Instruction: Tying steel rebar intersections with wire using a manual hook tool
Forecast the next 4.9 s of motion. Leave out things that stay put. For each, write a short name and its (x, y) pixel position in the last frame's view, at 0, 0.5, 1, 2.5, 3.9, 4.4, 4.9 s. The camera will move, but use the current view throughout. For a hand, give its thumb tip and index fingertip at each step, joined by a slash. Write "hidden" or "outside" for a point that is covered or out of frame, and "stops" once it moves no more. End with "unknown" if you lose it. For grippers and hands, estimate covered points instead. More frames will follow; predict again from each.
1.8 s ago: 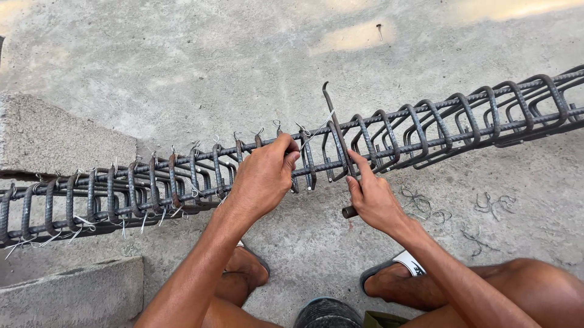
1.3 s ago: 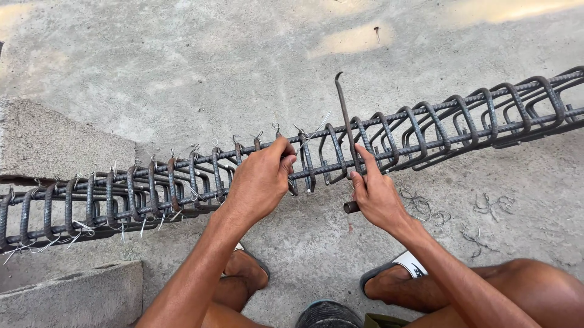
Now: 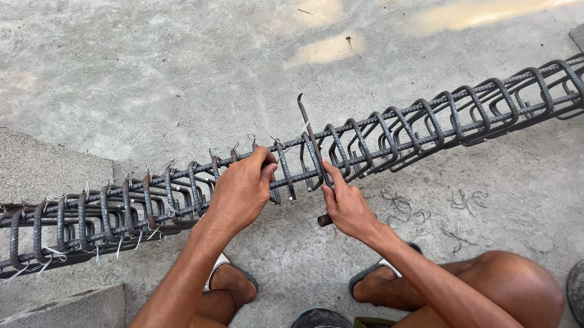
T-handled steel hook tool: (318, 158) (323, 154) (325, 148) (310, 172) (322, 156) (374, 116) (365, 125)
right hand: (325, 189)/(320, 162) (329, 185)/(326, 160) (330, 180)/(328, 152) (316, 205)/(309, 174) (328, 188)/(323, 159) (369, 144)/(373, 115) (380, 152)/(373, 134)

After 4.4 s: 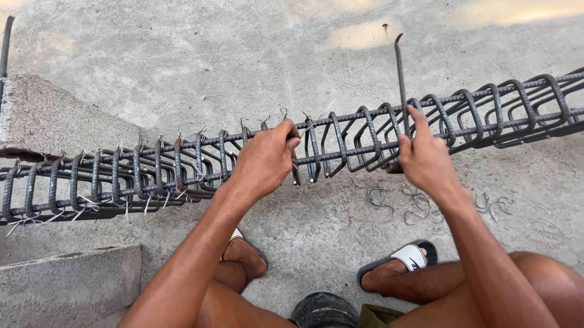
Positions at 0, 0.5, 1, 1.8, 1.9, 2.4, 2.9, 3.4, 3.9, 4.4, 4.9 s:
T-handled steel hook tool: (404, 106) (392, 116) (394, 110) stops
short piece of silver tie wire: (311, 126) (314, 139) (320, 150) (335, 174) (332, 173) (317, 163) (319, 162) stops
left hand: (296, 143)/(295, 145) (295, 143)/(295, 147) (297, 143)/(299, 154) (305, 138)/(304, 143) (303, 139)/(304, 142) (297, 144)/(292, 137) (291, 143)/(294, 139) (295, 148)/(304, 144) (312, 154)/(314, 154) (307, 159)/(303, 147) (304, 158)/(307, 155)
right hand: (396, 135)/(404, 105) (405, 145)/(399, 126) (349, 165)/(344, 151) (348, 192)/(345, 195) (341, 187)/(338, 187) (326, 175)/(323, 173) (325, 166)/(324, 177) (322, 169)/(325, 180) (331, 153)/(333, 170) (330, 161)/(331, 173) (332, 172)/(330, 165)

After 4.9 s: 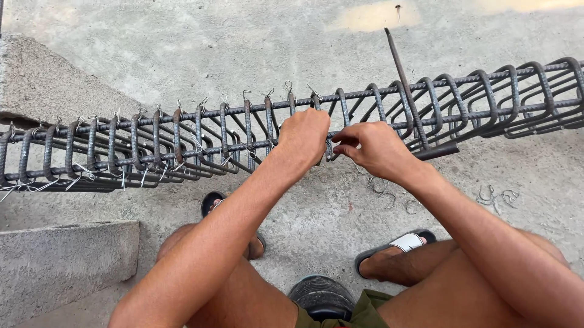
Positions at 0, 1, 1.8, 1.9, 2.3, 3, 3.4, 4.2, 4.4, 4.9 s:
T-handled steel hook tool: (409, 93) (409, 93) (407, 90) (407, 89) (407, 91) (412, 98) (433, 179) (377, 195) (373, 190) (370, 190)
short piece of silver tie wire: (329, 144) (334, 145) hidden hidden hidden hidden hidden (323, 126) (325, 124) (325, 121)
left hand: (311, 137)/(314, 134) (335, 158)/(316, 142) (317, 139)/(315, 145) (314, 137)/(314, 142) (307, 131)/(307, 134) (320, 126)/(309, 121) (317, 128)/(313, 126) (321, 119)/(317, 120) (321, 118)/(318, 122) (333, 118)/(316, 122)
right hand: (339, 150)/(337, 143) (334, 147)/(334, 145) (410, 122)/(413, 116) (413, 132)/(426, 111) (410, 138)/(430, 111) (421, 135)/(424, 121) (462, 216)/(460, 173) (363, 275)/(394, 188) (362, 273)/(387, 187) (373, 263)/(383, 183)

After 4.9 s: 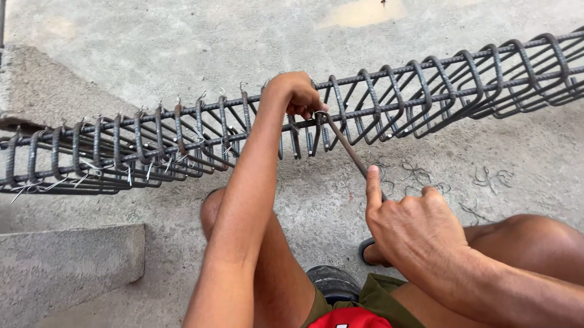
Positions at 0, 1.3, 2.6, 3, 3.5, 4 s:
T-handled steel hook tool: (367, 174) (353, 177) (361, 179) stops
right hand: (375, 244)/(378, 167) (369, 216)/(363, 175) (386, 225)/(378, 175) (375, 223)/(370, 179) (373, 222)/(368, 177) (379, 238)/(376, 179)

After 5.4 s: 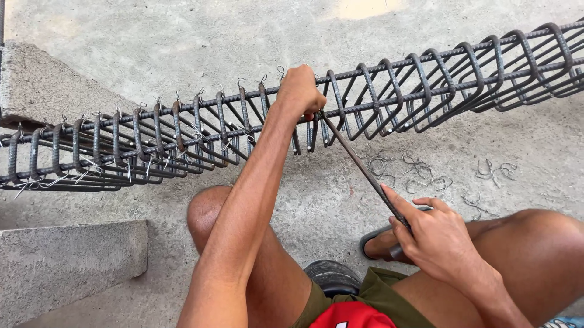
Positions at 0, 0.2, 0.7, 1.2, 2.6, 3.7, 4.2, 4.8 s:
T-handled steel hook tool: (372, 181) (370, 182) (368, 183) (399, 180) (418, 155) (340, 117) (340, 116) (341, 102)
left hand: (313, 104)/(314, 100) (319, 104)/(315, 103) (311, 105)/(312, 105) (336, 98)/(315, 112) (320, 126)/(304, 116) (307, 121)/(305, 120) (309, 122)/(307, 122) (313, 113)/(311, 118)
right hand: (397, 222)/(387, 186) (395, 229)/(384, 193) (391, 223)/(371, 198) (428, 207)/(411, 181) (448, 192)/(428, 165) (353, 148)/(346, 128) (353, 148)/(347, 128) (347, 139)/(346, 120)

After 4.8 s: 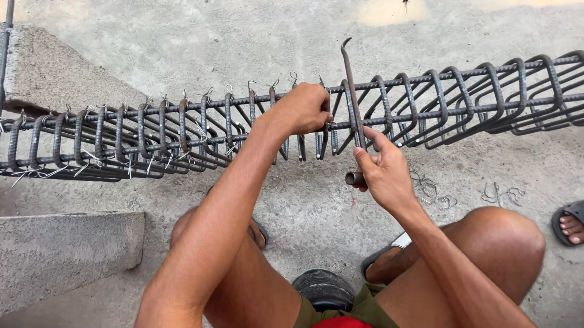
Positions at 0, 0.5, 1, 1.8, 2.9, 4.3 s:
T-handled steel hook tool: (357, 111) (384, 142) (409, 204) (387, 194) (374, 199) (410, 204)
left hand: (326, 119)/(323, 124) (339, 125)/(332, 125) (346, 125)/(332, 126) (345, 117)/(335, 119) (340, 112)/(329, 118) (356, 122)/(324, 118)
right hand: (359, 151)/(360, 130) (397, 179)/(395, 159) (439, 246)/(430, 219) (412, 240)/(406, 212) (395, 244)/(383, 220) (437, 243)/(425, 214)

